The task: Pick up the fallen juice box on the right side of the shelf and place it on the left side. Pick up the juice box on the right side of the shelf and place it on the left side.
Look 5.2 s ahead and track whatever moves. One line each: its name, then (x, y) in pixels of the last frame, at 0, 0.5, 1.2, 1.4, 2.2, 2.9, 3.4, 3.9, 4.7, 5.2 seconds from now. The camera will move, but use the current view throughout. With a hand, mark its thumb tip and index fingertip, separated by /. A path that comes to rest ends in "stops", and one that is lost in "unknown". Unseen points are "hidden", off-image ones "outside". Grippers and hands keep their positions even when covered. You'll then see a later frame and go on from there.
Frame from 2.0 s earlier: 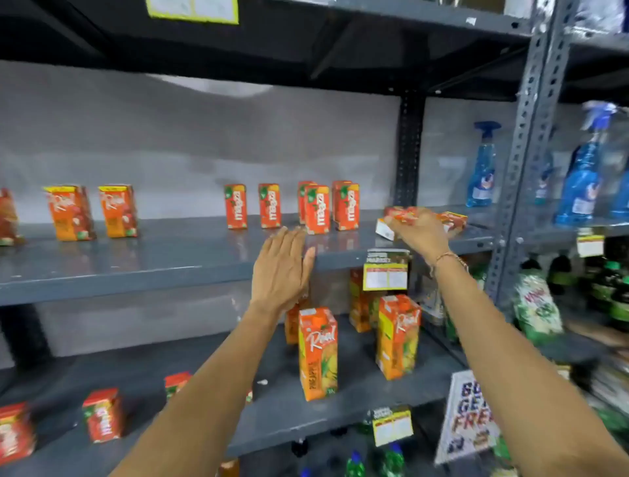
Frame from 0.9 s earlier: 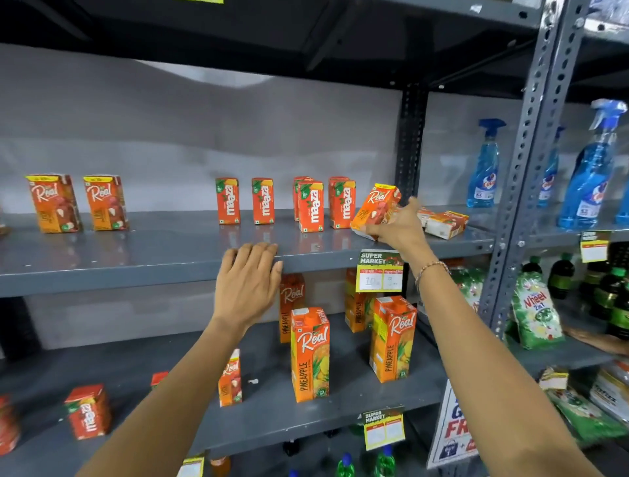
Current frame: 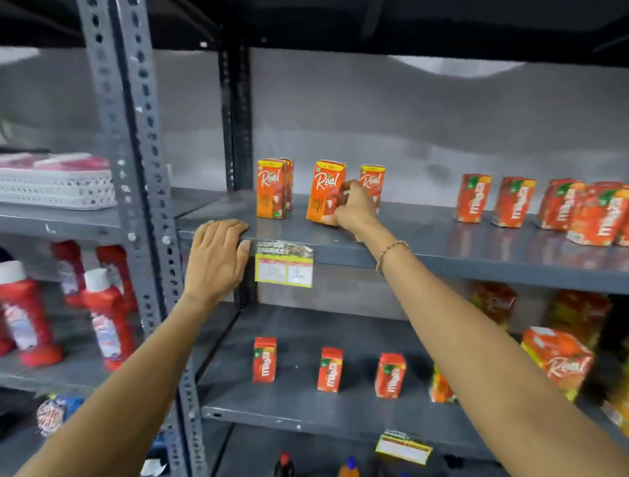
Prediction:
orange Real litchi juice box: outside outside outside outside outside (509, 209) (358, 194) (356, 196) (351, 197) (351, 197)
left hand: (245, 237)/(238, 231) (241, 237)/(238, 229) (437, 259)/(425, 253) (557, 271)/(534, 266) outside (435, 254)/(415, 249) (317, 242)/(306, 237) (320, 239)/(309, 237) (542, 265)/(513, 265) outside/(622, 269)
right hand: (321, 216)/(336, 192) (310, 218)/(327, 192) (584, 249)/(567, 239) outside outside (534, 255)/(539, 217) (354, 222)/(370, 190) (355, 222)/(366, 194) outside outside

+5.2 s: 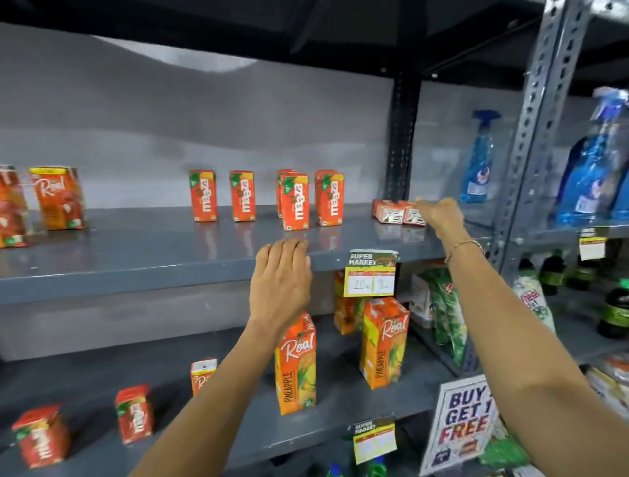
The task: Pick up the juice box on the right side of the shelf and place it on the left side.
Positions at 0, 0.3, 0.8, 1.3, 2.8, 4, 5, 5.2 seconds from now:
red Maaza juice box: (413, 213) (415, 204) (339, 193) (172, 195) (167, 203) (167, 203) (193, 198) (194, 197)
red Maaza juice box: (387, 211) (387, 211) (387, 211) (387, 211) (387, 212) (222, 198) (248, 197) (245, 198)
left hand: (303, 258)/(297, 250) (304, 257)/(296, 251) (184, 261)/(179, 252) (15, 273)/(13, 270) (280, 258)/(271, 250) (103, 272)/(100, 265) (206, 220)/(178, 199) (209, 220)/(179, 200)
right hand: (417, 196)/(432, 209) (411, 205)/(422, 213) (316, 222)/(333, 209) (147, 222)/(177, 202) (383, 205)/(393, 208) (203, 225)/(225, 209) (227, 221)/(261, 196) (225, 220)/(255, 196)

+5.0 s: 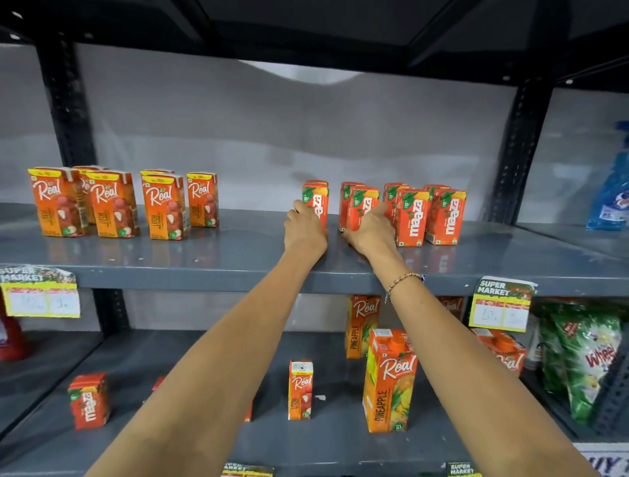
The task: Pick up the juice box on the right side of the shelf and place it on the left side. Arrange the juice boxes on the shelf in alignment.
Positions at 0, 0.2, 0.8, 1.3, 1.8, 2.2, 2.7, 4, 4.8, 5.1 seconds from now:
orange Real litchi juice box: (114, 204) (114, 204) (114, 204) (114, 204) (107, 198) (140, 200) (136, 201) (129, 205) stops
orange Real litchi juice box: (165, 206) (165, 206) (165, 206) (165, 206) (167, 205) (196, 202) stops
left hand: (324, 230)/(300, 207) (327, 230)/(301, 208) (329, 231)/(303, 208) (261, 230)/(257, 231) (128, 226)/(79, 202) (149, 222)/(115, 203) (147, 228)/(116, 202) (205, 230)/(168, 202) stops
right hand: (342, 232)/(375, 209) (341, 231)/(370, 209) (339, 232)/(367, 209) (325, 241)/(336, 240) (138, 227)/(187, 202) (158, 226)/(200, 203) (162, 226)/(203, 203) (296, 229)/(332, 211) (336, 230)/(370, 216) (334, 229)/(370, 214)

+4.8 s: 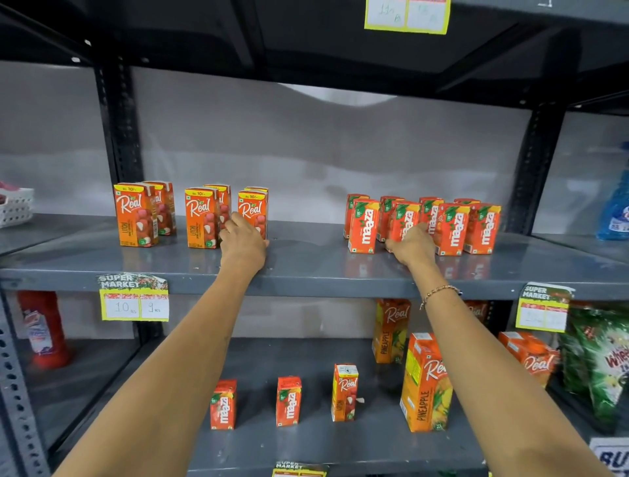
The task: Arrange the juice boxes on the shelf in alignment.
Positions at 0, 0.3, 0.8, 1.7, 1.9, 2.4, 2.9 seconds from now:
right hand: (385, 241)/(415, 228) (384, 240)/(416, 226) (383, 245)/(411, 232) (428, 243)/(462, 232) (427, 243)/(461, 232) (461, 242)/(497, 236) (469, 244)/(500, 236)

